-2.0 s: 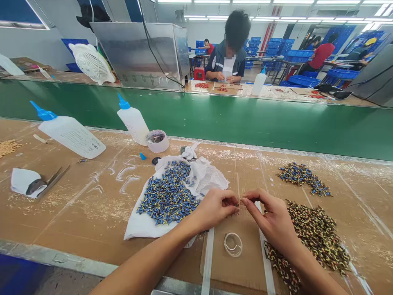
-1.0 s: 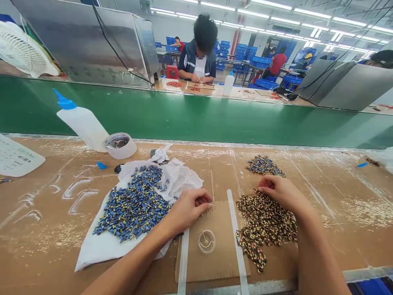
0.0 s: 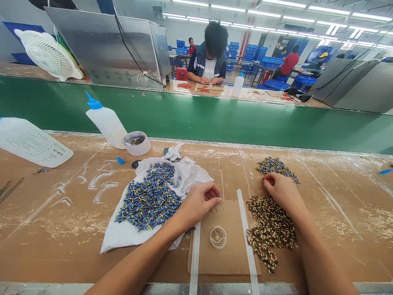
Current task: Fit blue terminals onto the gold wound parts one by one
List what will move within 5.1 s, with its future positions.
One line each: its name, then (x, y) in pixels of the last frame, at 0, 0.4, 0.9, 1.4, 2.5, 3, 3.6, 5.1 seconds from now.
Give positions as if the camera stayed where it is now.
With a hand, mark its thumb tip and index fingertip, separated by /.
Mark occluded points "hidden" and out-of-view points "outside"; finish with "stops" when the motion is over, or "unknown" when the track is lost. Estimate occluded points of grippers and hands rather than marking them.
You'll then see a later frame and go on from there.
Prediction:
gold wound part: hidden (226, 189) (223, 194) (223, 193) (221, 201) (224, 192) stops
left hand: (221, 201)/(221, 200) (221, 197)/(224, 197) (219, 200)/(219, 205) (219, 196)/(221, 200) (213, 202)/(216, 207) (220, 199)/(222, 200) (219, 196)/(216, 207) (219, 198)/(219, 210)
right hand: (266, 180)/(264, 181) (228, 192)/(226, 191) (224, 196)/(223, 196) (223, 195)/(223, 197) (223, 202)/(226, 205) (226, 194)/(225, 197) (225, 192)/(224, 195) (224, 194)/(225, 201)

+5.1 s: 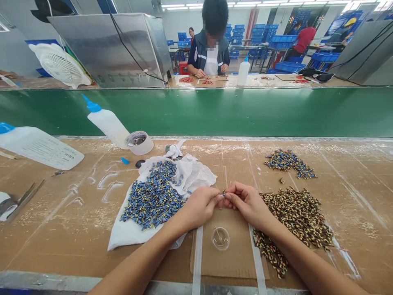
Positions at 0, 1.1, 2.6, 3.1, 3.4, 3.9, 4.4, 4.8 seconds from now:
thin wooden glue stick: (219, 236) (219, 236) (219, 236) (218, 235) (218, 236) (218, 237) (231, 195) (230, 197)
small blue terminal: hidden hidden (219, 194) (223, 195) (223, 198) (222, 200) (225, 202) (225, 203)
left hand: (221, 197)/(221, 210) (186, 193)/(186, 195) (217, 195)/(221, 196) (219, 198)/(227, 196) (221, 201)/(225, 200) (223, 203)/(225, 203) (229, 209)/(227, 205) (229, 208)/(226, 206)
right hand: (226, 193)/(227, 201) (282, 160)/(284, 157) (218, 238)/(217, 233) (214, 237)/(213, 234) (215, 234)/(217, 237) (217, 234)/(222, 239) (237, 193)/(237, 194) (233, 194)/(234, 198)

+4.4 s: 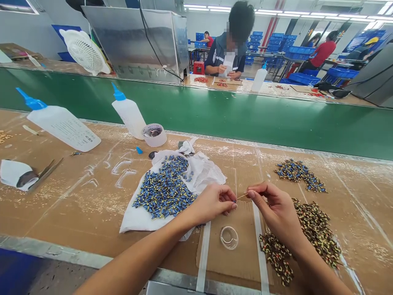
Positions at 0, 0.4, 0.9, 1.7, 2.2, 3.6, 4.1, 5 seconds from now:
thin wooden glue stick: (242, 196) (240, 198) (239, 199) (228, 235) stops
small blue terminal: (236, 202) (236, 203) (235, 203) (233, 201) (235, 201) (235, 195) (234, 199) (233, 191)
left hand: (240, 208)/(237, 205) (240, 208)/(236, 205) (238, 209)/(235, 207) (235, 204)/(236, 204) (235, 203)/(235, 201) (234, 196)/(235, 200) (228, 198)/(232, 203) (232, 192)/(230, 201)
right hand: (251, 194)/(250, 195) (246, 194)/(246, 199) (244, 199)/(244, 203) (231, 240)/(225, 237) (285, 193)/(286, 196) (240, 196)/(239, 198) (239, 201)/(240, 205) (237, 191)/(236, 191)

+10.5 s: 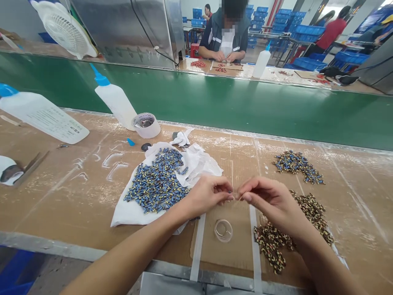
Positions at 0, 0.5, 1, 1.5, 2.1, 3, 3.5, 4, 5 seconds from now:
thin wooden glue stick: (237, 195) (235, 187) (234, 189) (233, 189) (222, 225) stops
small blue terminal: (233, 195) (231, 194) (231, 195) (231, 195) (229, 191) (230, 189) stops
gold wound part: hidden hidden hidden hidden hidden hidden hidden (266, 168) (231, 185)
left hand: (233, 197)/(233, 197) (235, 199)/(231, 198) (235, 199)/(231, 199) (234, 200)/(230, 199) (226, 193)/(232, 193) (229, 191)/(229, 192) (230, 190)/(230, 189) (230, 190)/(232, 190) (227, 188)/(226, 193)
right hand: (243, 195)/(241, 198) (241, 183)/(241, 185) (238, 186)/(238, 187) (238, 188)/(236, 189) (226, 227)/(224, 231) (284, 177)/(284, 180) (278, 171)/(275, 176) (265, 172)/(263, 177) (233, 188)/(231, 189)

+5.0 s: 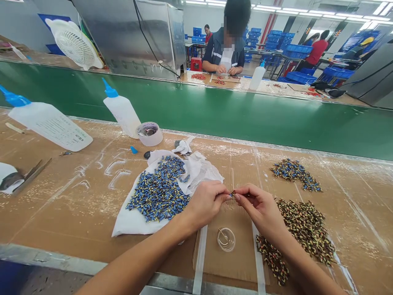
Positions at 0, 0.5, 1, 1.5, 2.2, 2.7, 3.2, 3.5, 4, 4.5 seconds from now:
left hand: (230, 195)/(229, 201) (224, 200)/(225, 206) (227, 203)/(224, 208) (228, 196)/(223, 205) (221, 200)/(221, 206) (221, 202)/(222, 209) (225, 199)/(222, 207) (224, 200)/(225, 210) (223, 202)/(224, 211) (227, 197)/(226, 206)
right hand: (236, 196)/(234, 197) (234, 200)/(234, 205) (233, 202)/(234, 207) (234, 193)/(233, 195) (233, 196)/(234, 204) (232, 198)/(234, 207) (233, 194)/(232, 198) (232, 196)/(233, 206) (231, 198)/(233, 207) (235, 193)/(233, 198)

